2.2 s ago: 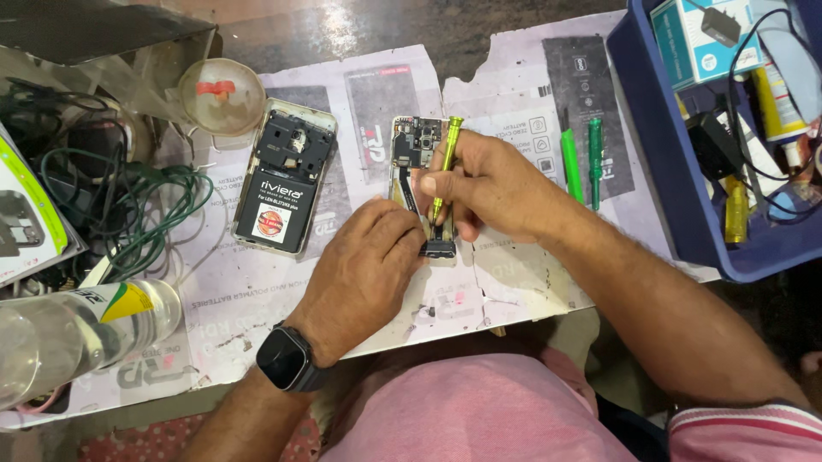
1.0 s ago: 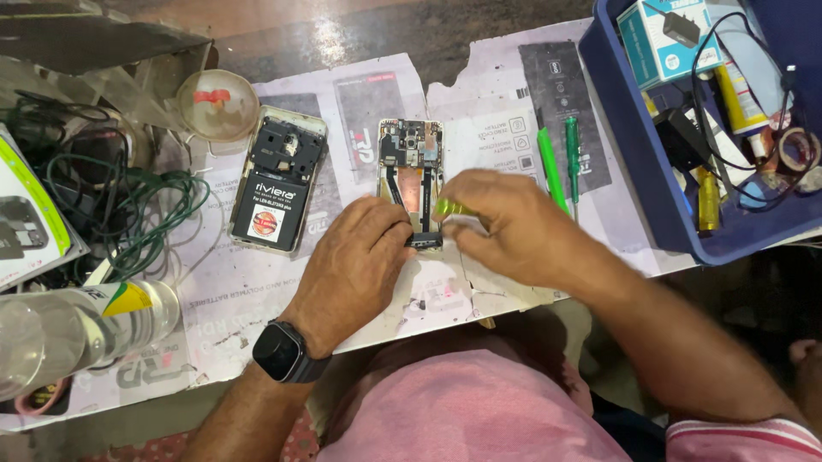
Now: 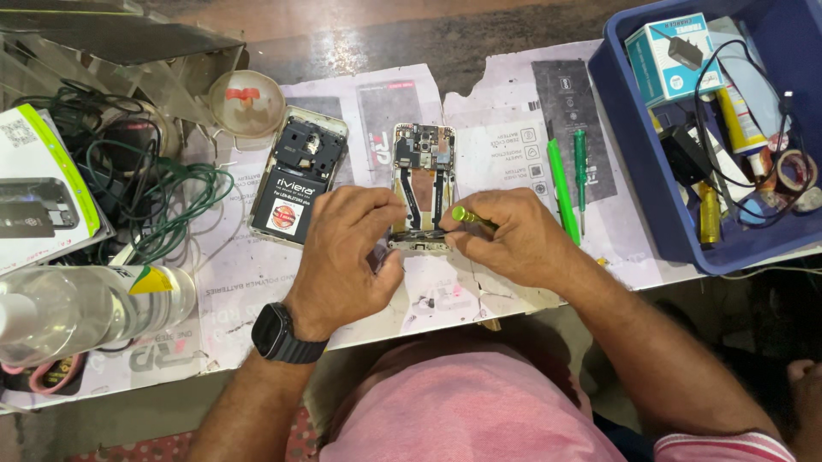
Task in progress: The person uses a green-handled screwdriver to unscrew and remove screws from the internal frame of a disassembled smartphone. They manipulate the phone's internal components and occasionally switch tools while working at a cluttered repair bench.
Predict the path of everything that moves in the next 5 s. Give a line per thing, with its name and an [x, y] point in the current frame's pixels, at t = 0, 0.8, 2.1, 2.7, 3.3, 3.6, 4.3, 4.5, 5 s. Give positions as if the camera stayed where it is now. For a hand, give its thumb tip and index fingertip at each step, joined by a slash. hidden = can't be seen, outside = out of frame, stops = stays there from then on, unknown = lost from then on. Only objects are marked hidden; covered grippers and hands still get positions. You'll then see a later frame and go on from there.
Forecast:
yellow-green precision screwdriver: [474, 221] [478, 220] [466, 294] [468, 295] [475, 296] [474, 297] [490, 282] [548, 230] [457, 239]
small black plastic phone speaker cover: [419, 235] [418, 236] [418, 237] [402, 214] [278, 177] [271, 194] [279, 187] stops
left hand: [393, 255]/[400, 216] [397, 253]/[400, 229] [399, 249]/[398, 237] [380, 231]/[382, 223] [255, 189]/[268, 178] [241, 204]/[243, 205] [383, 209]/[372, 178] [390, 204]/[369, 183] [395, 205]/[376, 173]
right hand: [454, 240]/[449, 223] [456, 237]/[453, 224] [457, 299]/[451, 283] [460, 295]/[456, 282] [466, 297]/[463, 286] [462, 291]/[460, 283] [476, 282]/[486, 273] [511, 226]/[500, 226] [451, 248]/[448, 220]

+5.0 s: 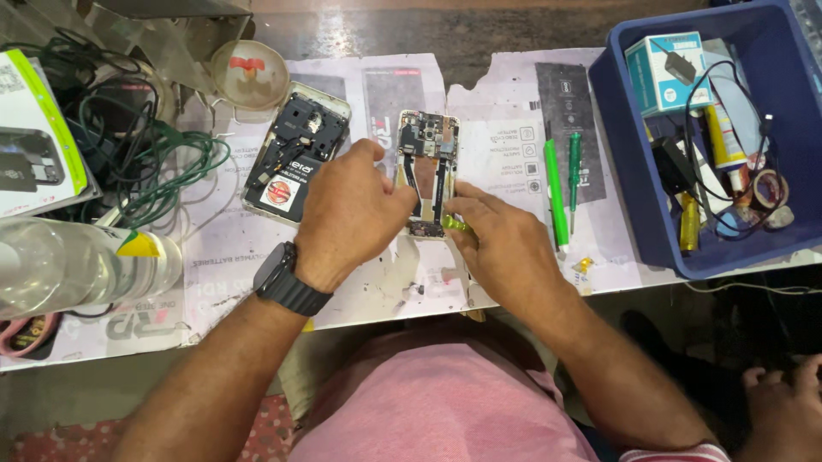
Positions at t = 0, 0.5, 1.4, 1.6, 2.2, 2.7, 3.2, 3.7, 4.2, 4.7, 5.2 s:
yellow-green precision screwdriver: [457, 225] [460, 219] [523, 190] [524, 178] [520, 171] [516, 174] [565, 252] [503, 281] [488, 273] [487, 269] [481, 272]
open smartphone chassis with circuit board: [425, 175] [424, 167] [448, 144] [452, 148] [445, 152] [440, 155] [435, 165] [432, 153] stops
left hand: [400, 185]/[383, 152] [421, 206]/[382, 153] [422, 168]/[434, 158] [428, 169]/[440, 145] [430, 209]/[454, 168] [437, 215]/[451, 183] [435, 214]/[445, 194] [439, 216]/[444, 187] stops
right hand: [450, 233]/[450, 205] [455, 229]/[452, 197] [483, 188]/[478, 169] [485, 181]/[469, 178] [478, 179]/[468, 176] [478, 178]/[473, 180] [561, 252]/[542, 236] [484, 269]/[495, 258] [471, 267]/[481, 252] [470, 265]/[481, 249] [466, 274]/[470, 253]

